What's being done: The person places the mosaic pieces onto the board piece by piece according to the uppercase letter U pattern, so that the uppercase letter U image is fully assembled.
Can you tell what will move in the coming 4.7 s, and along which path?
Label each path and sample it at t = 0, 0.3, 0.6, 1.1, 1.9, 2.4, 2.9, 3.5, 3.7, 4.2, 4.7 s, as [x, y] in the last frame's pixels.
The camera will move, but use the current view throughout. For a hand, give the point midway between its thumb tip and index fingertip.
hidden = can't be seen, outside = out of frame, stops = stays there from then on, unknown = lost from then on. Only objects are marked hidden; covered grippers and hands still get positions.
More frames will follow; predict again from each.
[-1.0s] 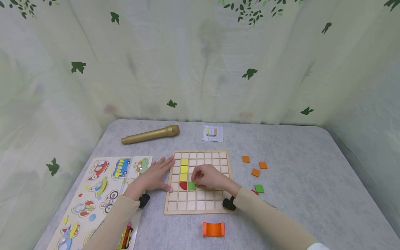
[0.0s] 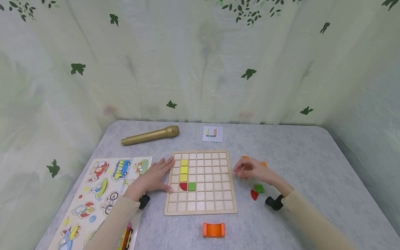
green square tile: [259, 189] [259, 189] [259, 189] [259, 189] [259, 188] [254, 183] [239, 180] [215, 185] [208, 186] [201, 185] [200, 186]
right hand: [230, 173] [245, 174] [254, 177] [253, 184] [252, 187] [249, 180] [234, 178] [211, 182] [204, 183] [197, 182] [196, 183]

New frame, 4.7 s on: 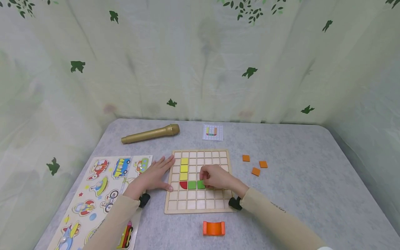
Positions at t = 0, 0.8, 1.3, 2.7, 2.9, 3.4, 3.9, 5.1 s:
red quarter-circle tile: [254, 194] [254, 194] [254, 194] [255, 193] [253, 191] [249, 186] [245, 181] [213, 183]
right hand: [196, 182] [208, 178] [234, 178] [249, 194] [249, 193] [242, 185] [236, 181] [208, 180]

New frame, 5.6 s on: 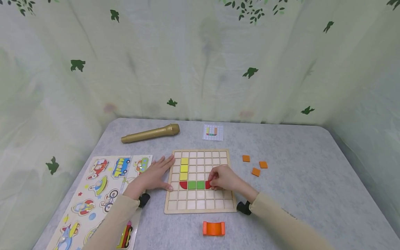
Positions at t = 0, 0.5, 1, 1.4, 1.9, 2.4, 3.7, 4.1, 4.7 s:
orange square tile: [263, 165] [263, 165] [263, 165] [263, 165] [263, 165] [263, 165] [263, 165] [251, 166] [223, 170]
right hand: [204, 183] [205, 183] [214, 176] [236, 167] [254, 161] [258, 162] [256, 162] [244, 162] [216, 167]

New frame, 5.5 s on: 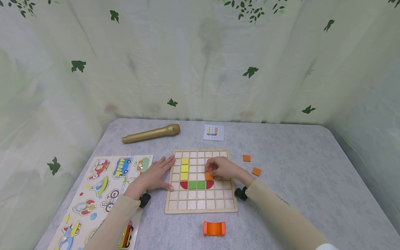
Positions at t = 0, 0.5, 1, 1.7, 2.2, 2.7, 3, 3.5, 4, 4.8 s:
orange square tile: [256, 172] [256, 172] [256, 172] [256, 172] [256, 172] [257, 172] [256, 172] [256, 171] [247, 168] [218, 167]
right hand: [203, 173] [203, 172] [204, 172] [235, 162] [250, 164] [250, 169] [249, 171] [248, 171] [240, 166] [211, 164]

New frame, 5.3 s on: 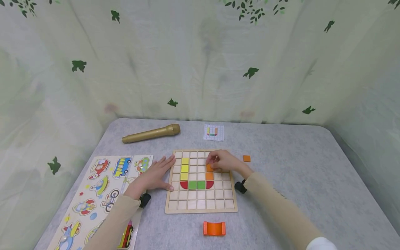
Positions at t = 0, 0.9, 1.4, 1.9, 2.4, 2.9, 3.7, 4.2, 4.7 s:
orange square tile: [246, 158] [246, 158] [246, 158] [246, 158] [246, 158] [247, 159] [245, 159] [230, 159] hidden
right hand: [203, 165] [203, 166] [213, 160] [233, 154] [244, 154] [243, 157] [241, 156] [224, 156] unknown

